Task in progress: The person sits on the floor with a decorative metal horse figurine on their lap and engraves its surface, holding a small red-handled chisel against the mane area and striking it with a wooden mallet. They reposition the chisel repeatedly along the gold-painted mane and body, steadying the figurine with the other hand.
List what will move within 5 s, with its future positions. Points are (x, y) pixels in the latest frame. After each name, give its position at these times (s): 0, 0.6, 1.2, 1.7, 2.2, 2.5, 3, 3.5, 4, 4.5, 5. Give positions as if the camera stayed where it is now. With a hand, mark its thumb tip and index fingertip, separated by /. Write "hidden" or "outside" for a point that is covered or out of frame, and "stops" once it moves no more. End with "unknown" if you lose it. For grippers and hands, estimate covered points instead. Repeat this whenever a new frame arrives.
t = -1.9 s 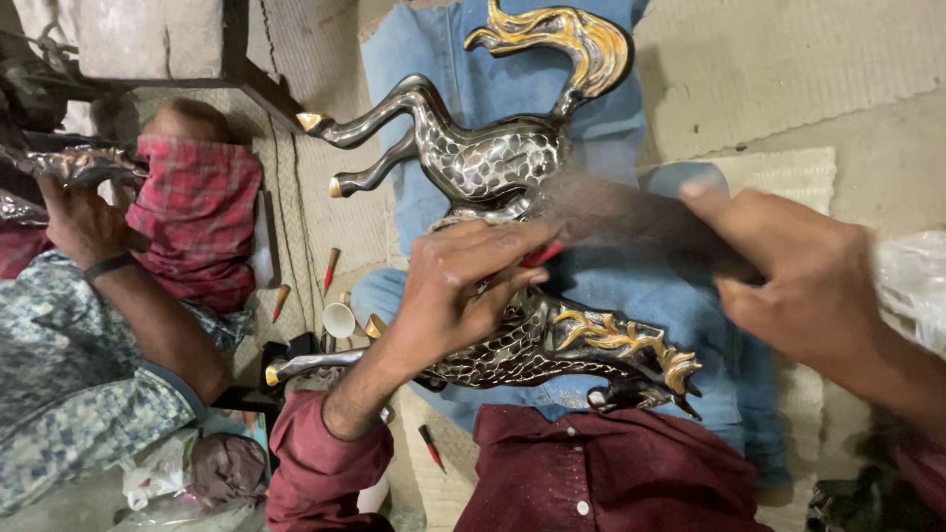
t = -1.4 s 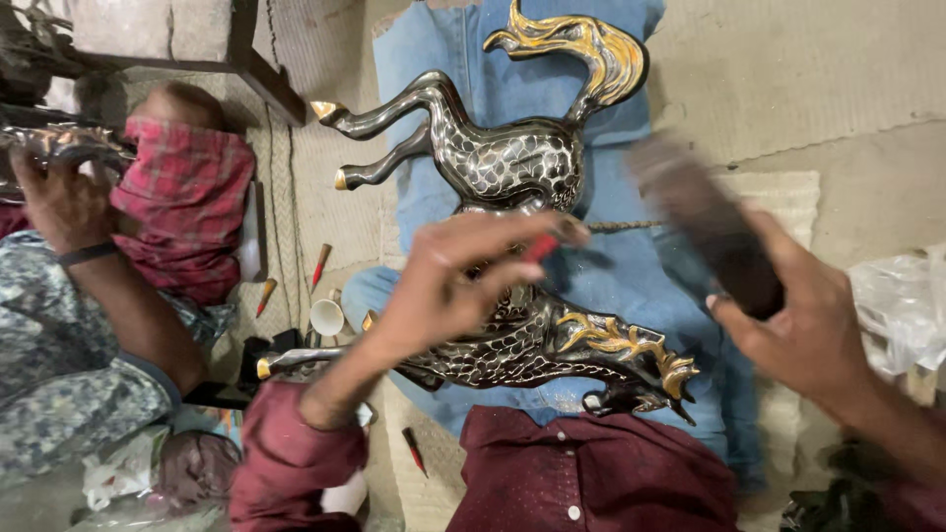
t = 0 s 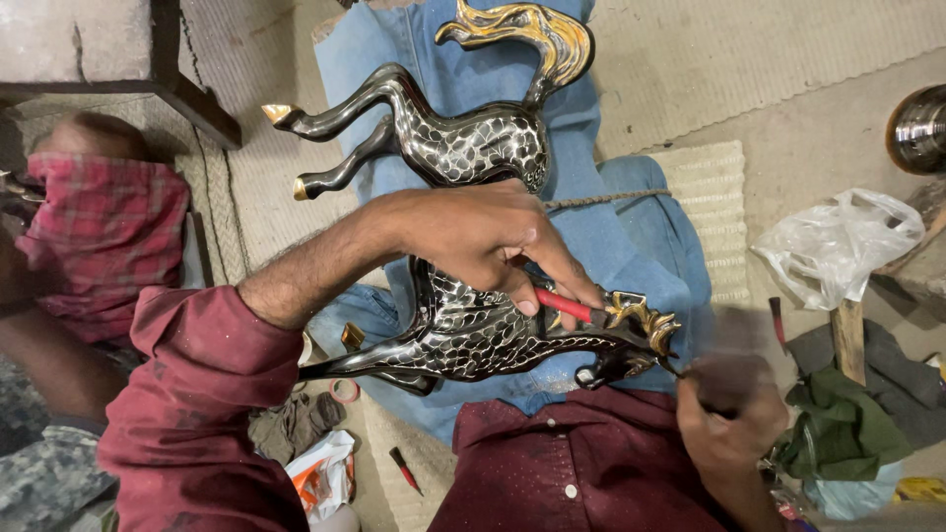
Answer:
dark wooden mallet stick: (732, 362) (681, 361) (670, 352) (744, 368) (800, 397) (668, 328) (753, 250) (650, 190) (521, 262) (564, 213) (586, 197)
small red-handled chisel: (565, 306) (563, 308) (565, 310) (567, 309) (573, 297) (570, 300) (426, 286) (461, 281) hidden hidden hidden
left hand: (534, 318)/(608, 299) (531, 321)/(605, 306) (527, 319)/(595, 311) (538, 319)/(607, 312) (540, 315)/(617, 292) (537, 318)/(610, 298) (460, 286)/(402, 256) (488, 281)/(443, 270) (490, 321)/(456, 298) (479, 302)/(442, 284) (484, 287)/(466, 280)
right hand: (697, 364)/(717, 353) (690, 377)/(714, 351) (698, 356)/(715, 334) (725, 345)/(769, 350) (713, 350)/(748, 332) (705, 343)/(720, 312) (684, 301)/(718, 288) (721, 215)/(722, 127) (662, 195)/(575, 188) (642, 155)/(521, 179) (677, 162)/(545, 153)

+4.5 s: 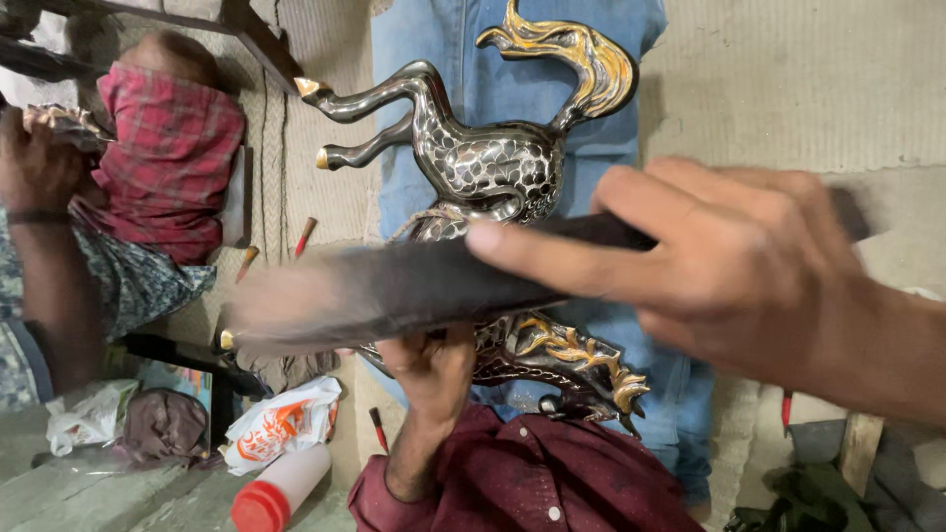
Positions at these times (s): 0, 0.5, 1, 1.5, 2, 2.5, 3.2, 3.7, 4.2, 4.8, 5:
dark wooden mallet stick: (510, 270) (552, 252) (527, 250) (548, 251) (503, 219) (569, 252) (780, 412) (717, 439) (673, 420) (613, 391) (696, 416)
small red-handled chisel: hidden hidden hidden hidden (435, 290) (483, 303) (564, 326) (569, 343) (563, 343) (571, 331) (571, 330)
left hand: (460, 308)/(427, 284) (464, 298)/(447, 288) (463, 299)/(445, 289) (457, 302)/(444, 289) (457, 301)/(424, 282) (422, 296)/(363, 288) (548, 346)/(599, 318) (538, 363)/(599, 334) (534, 360)/(593, 334) (545, 357)/(607, 322) (547, 354)/(606, 319)
right hand: (612, 228)/(466, 232) (660, 238)/(515, 203) (648, 231)/(507, 199) (648, 238)/(497, 201) (657, 235)/(515, 144) (678, 261)/(548, 203) (711, 473)/(711, 430) (638, 500)/(677, 435) (610, 487)/(665, 429) (602, 476)/(656, 415) (635, 486)/(685, 422)

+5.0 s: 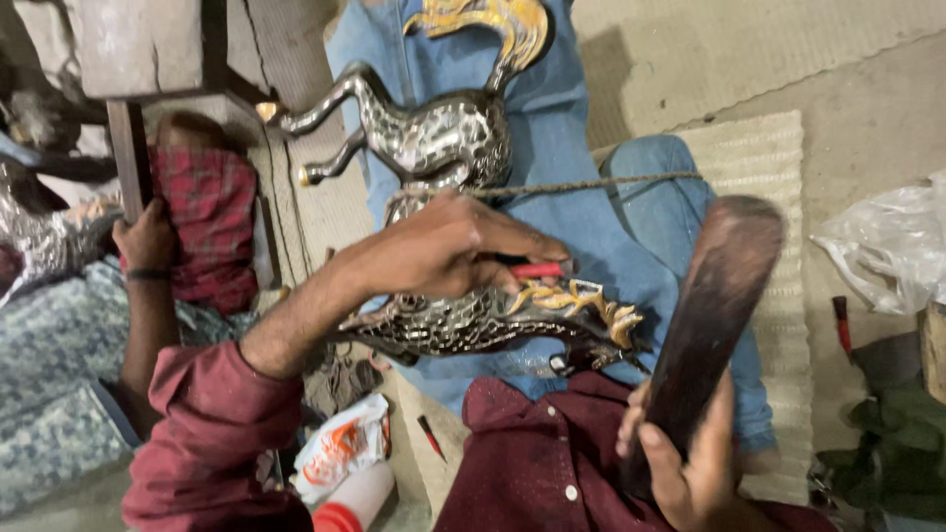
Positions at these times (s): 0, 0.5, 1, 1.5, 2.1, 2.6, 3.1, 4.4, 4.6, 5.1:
dark wooden mallet stick: (704, 340) (618, 336) (688, 335) (631, 343) (696, 336) (805, 250) (834, 294) (667, 236) (666, 234) (663, 248)
small red-handled chisel: (538, 270) (538, 273) (539, 271) (540, 273) (540, 275) (536, 246) (536, 241) (537, 232) stops
left hand: (521, 300)/(568, 252) (520, 295)/(564, 254) (520, 295)/(567, 253) (514, 296)/(568, 254) (519, 293)/(571, 258) (513, 268)/(557, 219) (504, 264)/(552, 217) (523, 257)/(556, 203) stops
right hand: (654, 423)/(696, 349) (632, 433)/(682, 361) (650, 432)/(704, 357) (653, 434)/(705, 356) (669, 435)/(706, 370) (726, 328)/(776, 301) (740, 303)/(778, 283) (680, 304)/(712, 211) (680, 302)/(713, 207) (682, 306)/(698, 220)

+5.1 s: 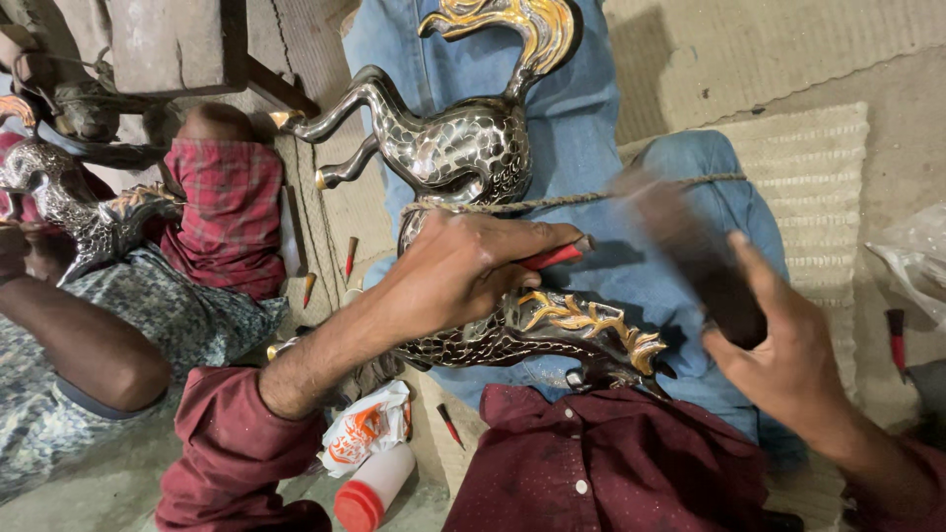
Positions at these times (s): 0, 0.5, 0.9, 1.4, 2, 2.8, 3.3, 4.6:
dark wooden mallet stick: (695, 263) (781, 265) (855, 257) (728, 182) (472, 244) (461, 214) (504, 235) (581, 212)
small red-handled chisel: (554, 256) (452, 230) (428, 262) (418, 274) (446, 286) (440, 279) (449, 279) (432, 274)
left hand: (534, 274)/(575, 227) (465, 254)/(473, 198) (433, 288)/(433, 240) (438, 283)/(407, 252) (450, 294)/(444, 286) (444, 292)/(435, 262) (456, 292)/(447, 269) (441, 287)/(422, 244)
right hand: (712, 325)/(736, 237) (725, 317)/(758, 281) (729, 304)/(791, 289) (691, 282)/(754, 208) (581, 281)/(508, 193) (560, 249)/(456, 182) (612, 247)/(510, 195) (680, 241)/(630, 166)

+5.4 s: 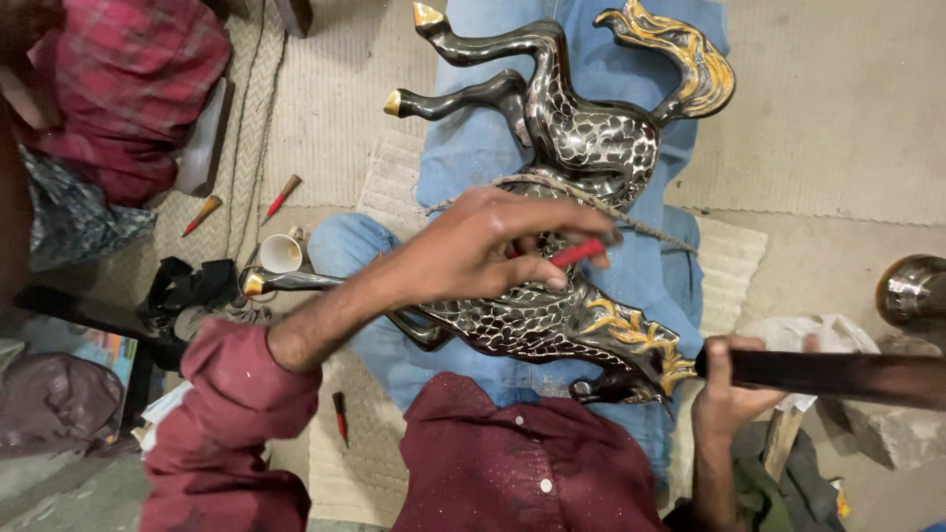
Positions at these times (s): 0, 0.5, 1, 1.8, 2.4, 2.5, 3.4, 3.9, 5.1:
dark wooden mallet stick: (835, 374) (869, 463) (874, 430) (823, 321) (849, 314) (729, 317) (828, 339) (706, 323) (811, 320)
small red-handled chisel: (578, 253) (588, 296) (586, 301) (603, 292) (603, 291) (604, 290) (596, 296) (590, 297) (400, 287)
black and gold metal horse figurine: (554, 214) (554, 214) (554, 214) (554, 214) (554, 214) (554, 214) (554, 214) (554, 214) (566, 246)
left hand: (563, 289)/(604, 228) (559, 312)/(631, 290) (556, 316)/(625, 297) (575, 314)/(647, 282) (576, 309)/(647, 274) (577, 311)/(645, 276) (564, 313)/(632, 280) (563, 315)/(623, 290) (412, 308)/(392, 264)
right hand: (719, 335)/(826, 334) (799, 415)/(869, 427) (745, 361)/(799, 362) (725, 338)/(774, 324) (729, 343)/(764, 331) (734, 345)/(764, 317) (736, 333)/(781, 316) (739, 352)/(760, 303) (744, 366)/(779, 324)

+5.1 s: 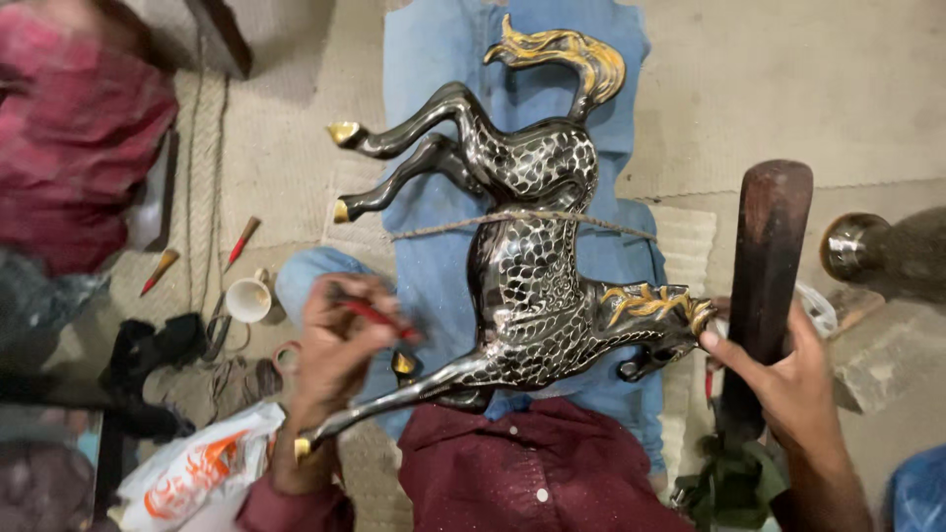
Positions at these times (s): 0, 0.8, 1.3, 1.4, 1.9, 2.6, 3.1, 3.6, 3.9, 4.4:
dark wooden mallet stick: (763, 288) (864, 307) (911, 528) outside (727, 446) (771, 440) (754, 395) (805, 411) (721, 389) (760, 333)
small red-handled chisel: (372, 315) (569, 332) (554, 352) (551, 353) (549, 354) (563, 342) (568, 343) (573, 345) (568, 344) (543, 290)
left hand: (387, 333)/(362, 293) (552, 345)/(606, 331) (526, 360)/(592, 356) (526, 359)/(591, 360) (528, 356)/(591, 355) (534, 359)/(606, 339) (535, 356)/(606, 336) (542, 347)/(600, 335) (534, 338)/(596, 336) (536, 310)/(558, 289)
right hand: (711, 340)/(736, 296) (747, 369)/(794, 356) (823, 464)/(846, 480) (831, 456)/(858, 468) (766, 460)/(789, 439) (762, 448)/(813, 414) (752, 425)/(789, 398) (752, 430)/(827, 385) (764, 421)/(779, 391) (740, 399)/(786, 338)

